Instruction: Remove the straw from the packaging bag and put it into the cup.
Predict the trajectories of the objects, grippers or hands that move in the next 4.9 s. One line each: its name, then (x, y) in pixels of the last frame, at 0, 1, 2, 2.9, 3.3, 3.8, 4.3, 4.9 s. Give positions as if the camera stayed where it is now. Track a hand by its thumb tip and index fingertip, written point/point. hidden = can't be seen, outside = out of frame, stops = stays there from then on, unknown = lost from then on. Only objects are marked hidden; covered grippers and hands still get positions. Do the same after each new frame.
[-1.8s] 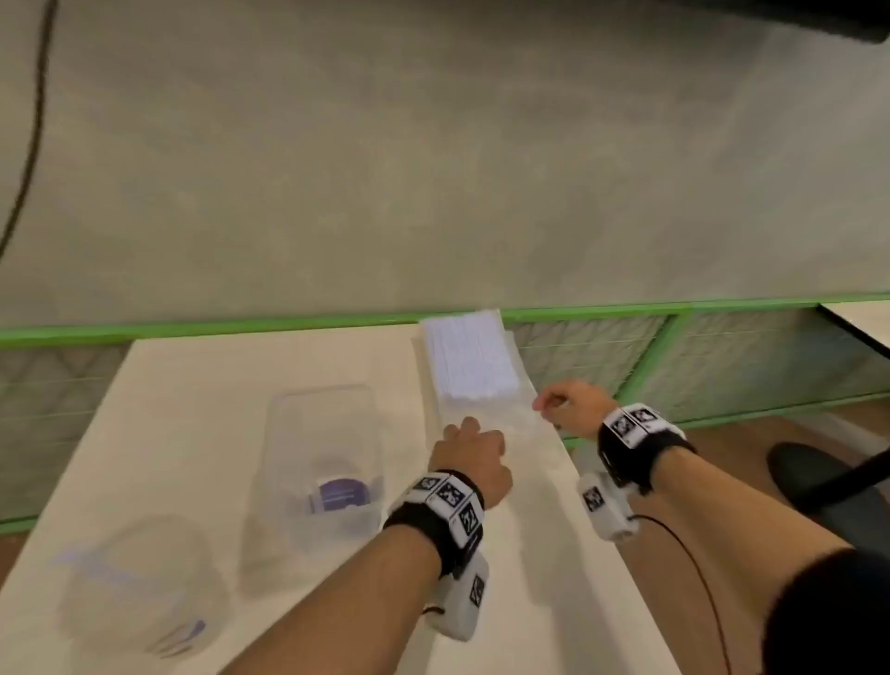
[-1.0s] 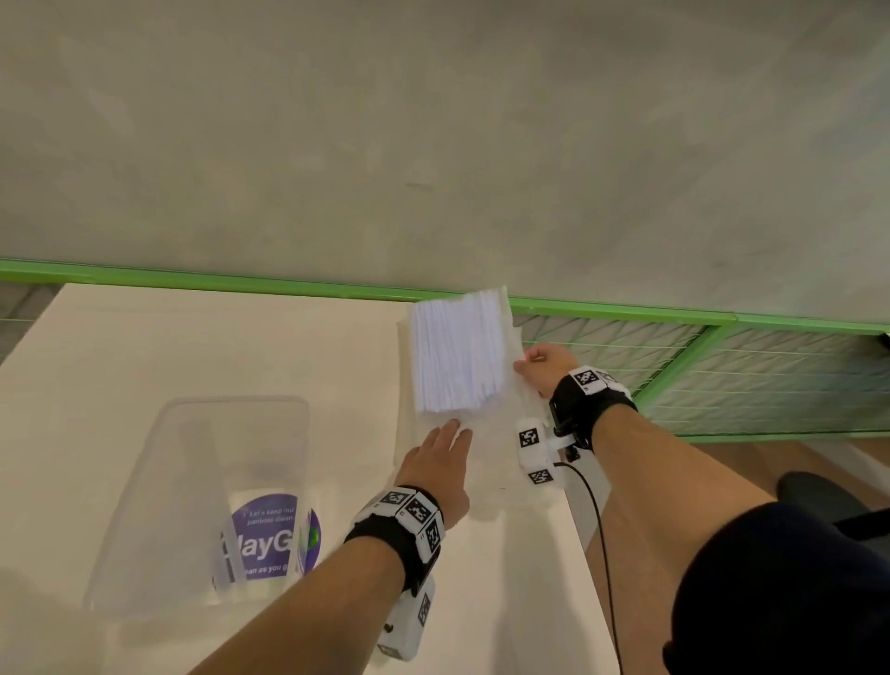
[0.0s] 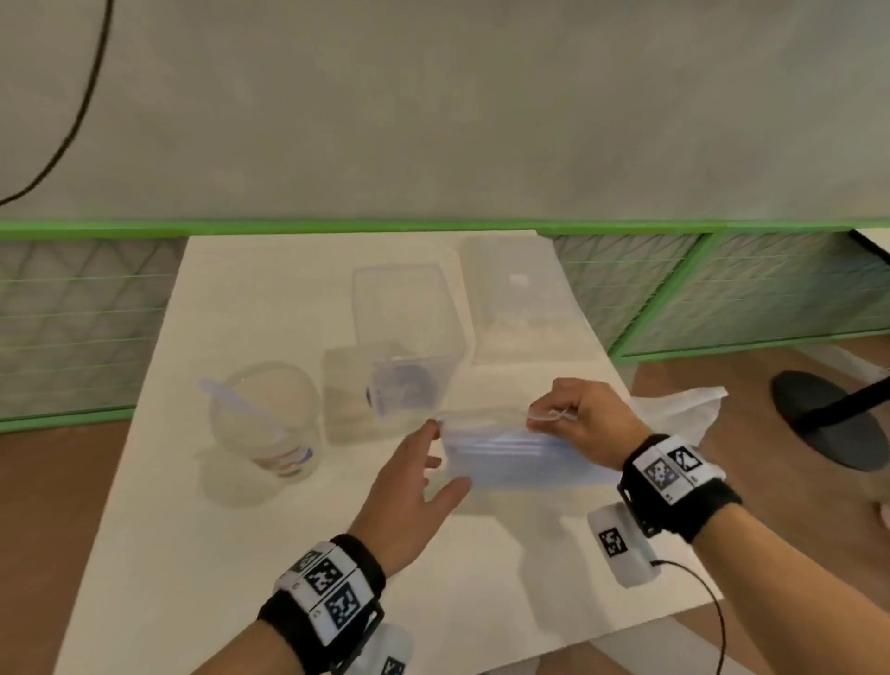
clear plastic bag of wrapped straws: (528, 452) (416, 508) (402, 492) (425, 503) (431, 494) (439, 488) (440, 509) (440, 482)
left hand: (468, 476)/(446, 420) (337, 519)/(335, 510) (281, 498)/(285, 501) (371, 500)/(388, 505) (333, 545)/(373, 542) (353, 499)/(379, 474) (346, 548)/(349, 451) (344, 542)/(358, 432)
right hand: (532, 425)/(533, 421) (385, 512)/(372, 482) (546, 429)/(547, 422) (524, 463)/(501, 429) (554, 467)/(515, 405) (532, 460)/(503, 416) (545, 489)/(508, 431) (545, 488)/(515, 421)

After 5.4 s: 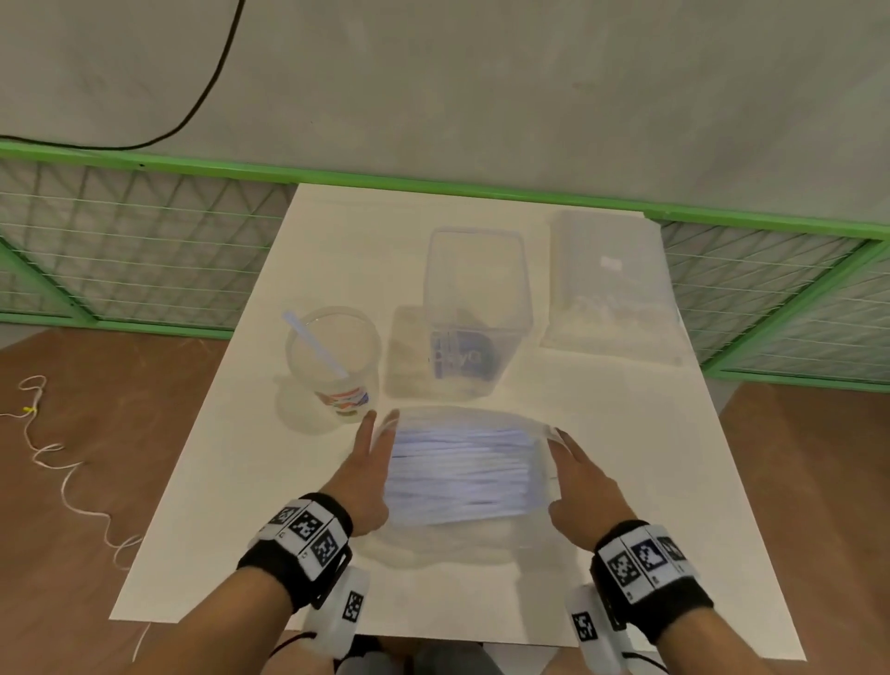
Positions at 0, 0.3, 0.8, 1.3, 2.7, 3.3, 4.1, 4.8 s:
clear plastic bag of wrapped straws: (463, 475) (466, 459) (463, 460) (456, 471) (435, 455) (413, 466) (413, 463) (405, 472)
bunch of white wrapped straws: hidden hidden hidden hidden hidden (404, 456) (391, 467) (425, 415)
left hand: (372, 494)/(395, 403) (371, 488)/(399, 388) (371, 478)/(386, 404) (372, 504)/(375, 397) (319, 484)/(340, 403) (324, 482)/(335, 404) (318, 486)/(333, 407) (324, 478)/(332, 403)
right hand: (564, 504)/(540, 429) (570, 481)/(551, 406) (562, 487)/(541, 422) (552, 480)/(528, 418) (379, 452)/(372, 446) (372, 459)/(386, 460) (384, 472)/(375, 444) (412, 358)/(416, 378)

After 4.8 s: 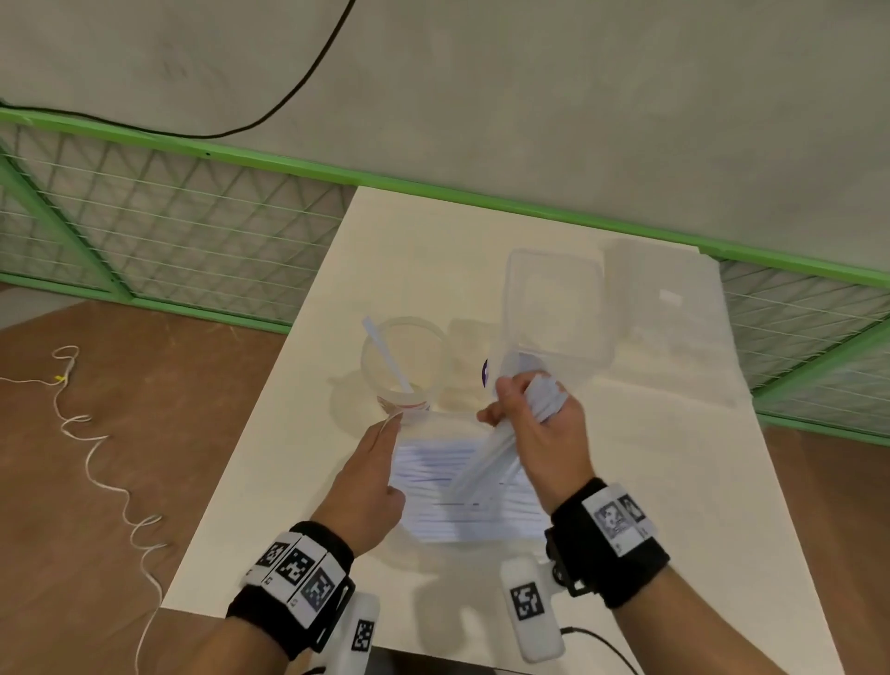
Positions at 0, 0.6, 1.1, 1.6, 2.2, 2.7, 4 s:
bunch of white wrapped straws: (506, 438) (516, 350) (400, 351) stops
left hand: (388, 489)/(399, 413) (374, 480)/(403, 418) (374, 480)/(406, 413) (380, 494)/(422, 411) (376, 513)/(416, 426) (377, 512)/(416, 424) (367, 513)/(411, 425)
right hand: (502, 380)/(502, 401) (502, 317)/(508, 318) (373, 333)/(408, 257) (456, 482)/(429, 483) (460, 590)/(449, 566) (443, 537)/(443, 533) (447, 560)/(448, 554)

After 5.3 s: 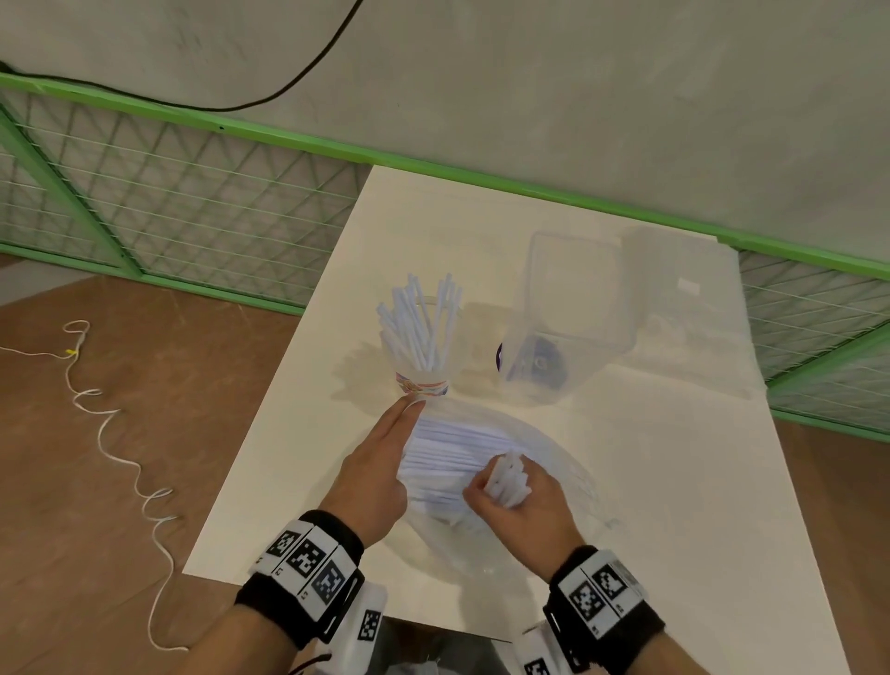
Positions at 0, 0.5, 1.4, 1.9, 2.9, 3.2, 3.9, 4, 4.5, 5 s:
clear plastic bag of wrapped straws: (476, 469) (473, 479) (451, 472) (450, 472) (445, 464) (502, 463) (493, 464) stops
bunch of white wrapped straws: (501, 487) (557, 242) (403, 323) (419, 321) hidden hidden hidden hidden hidden hidden
left hand: (384, 485)/(426, 399) (376, 484)/(414, 398) (356, 481)/(394, 392) (354, 479)/(387, 391) (382, 479)/(418, 389) (427, 484)/(464, 398) (397, 494)/(441, 409) (396, 495)/(437, 409) stops
right hand: (470, 485)/(486, 498) (509, 232)/(516, 237) (367, 341)/(389, 258) (403, 268)/(402, 267) (440, 456)/(414, 462) (486, 572)/(471, 534) (479, 541)/(472, 517) (475, 546)/(468, 517) (473, 540)/(463, 509) (467, 514)/(461, 499)

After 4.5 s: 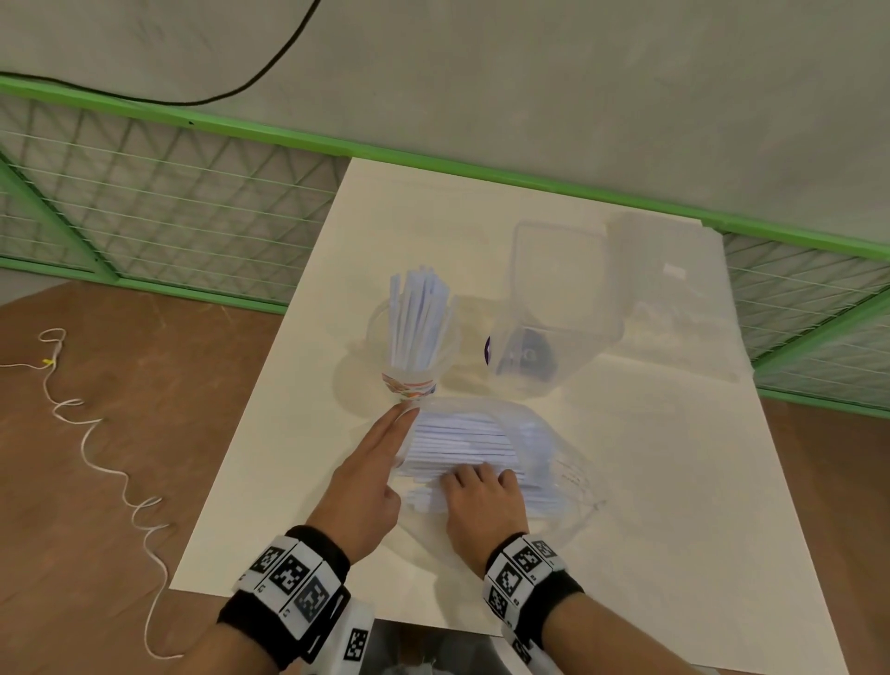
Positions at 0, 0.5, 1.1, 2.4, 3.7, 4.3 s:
left hand: (383, 494)/(420, 408) (382, 495)/(421, 409) (383, 492)/(421, 404) (378, 486)/(412, 399) (405, 483)/(436, 399) (388, 492)/(422, 407)
right hand: (468, 537)/(456, 507) (461, 511)/(454, 497) (460, 535)/(457, 515) (488, 242)/(506, 252) (472, 554)/(453, 508) (471, 537)/(460, 505)

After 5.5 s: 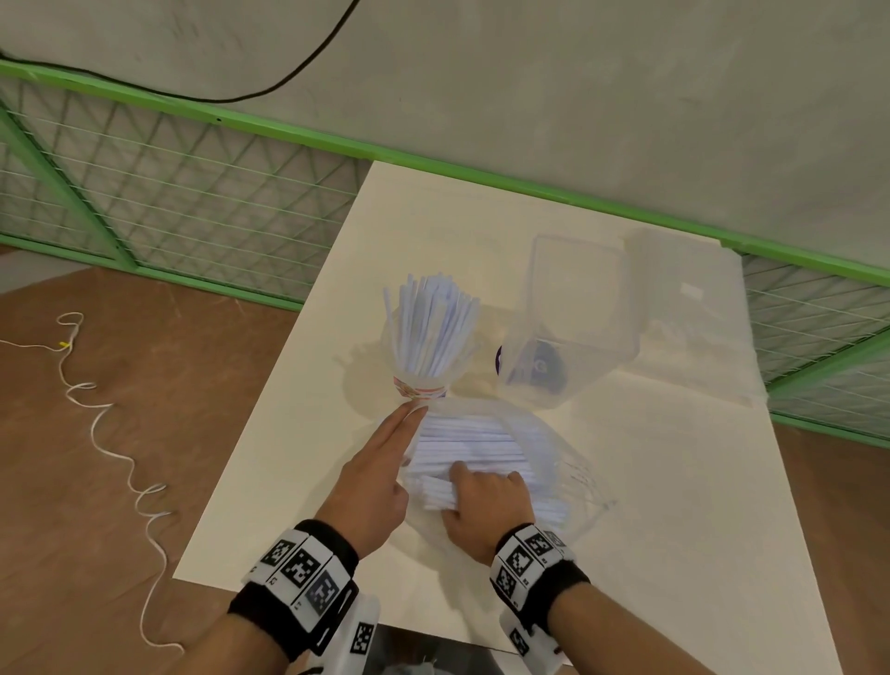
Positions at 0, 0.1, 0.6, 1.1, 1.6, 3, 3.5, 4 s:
clear plastic bag of wrapped straws: (487, 462) (486, 461) (478, 461) (476, 469) (469, 474) (455, 467) (459, 469) (449, 473)
bunch of white wrapped straws: (487, 501) (479, 496) (500, 486) (552, 312) (437, 314) hidden hidden hidden
left hand: (390, 489)/(429, 406) (389, 490)/(430, 407) (392, 489)/(428, 406) (389, 490)/(424, 407) (382, 488)/(419, 404) (374, 485)/(407, 401) (378, 486)/(413, 399) (386, 488)/(416, 399)
right hand: (447, 498)/(455, 479) (446, 489)/(456, 483) (471, 482)/(487, 490) (512, 302)/(517, 311) (426, 283)/(457, 226) (406, 291)/(398, 285) (401, 299)/(415, 299) (423, 383)/(400, 382)

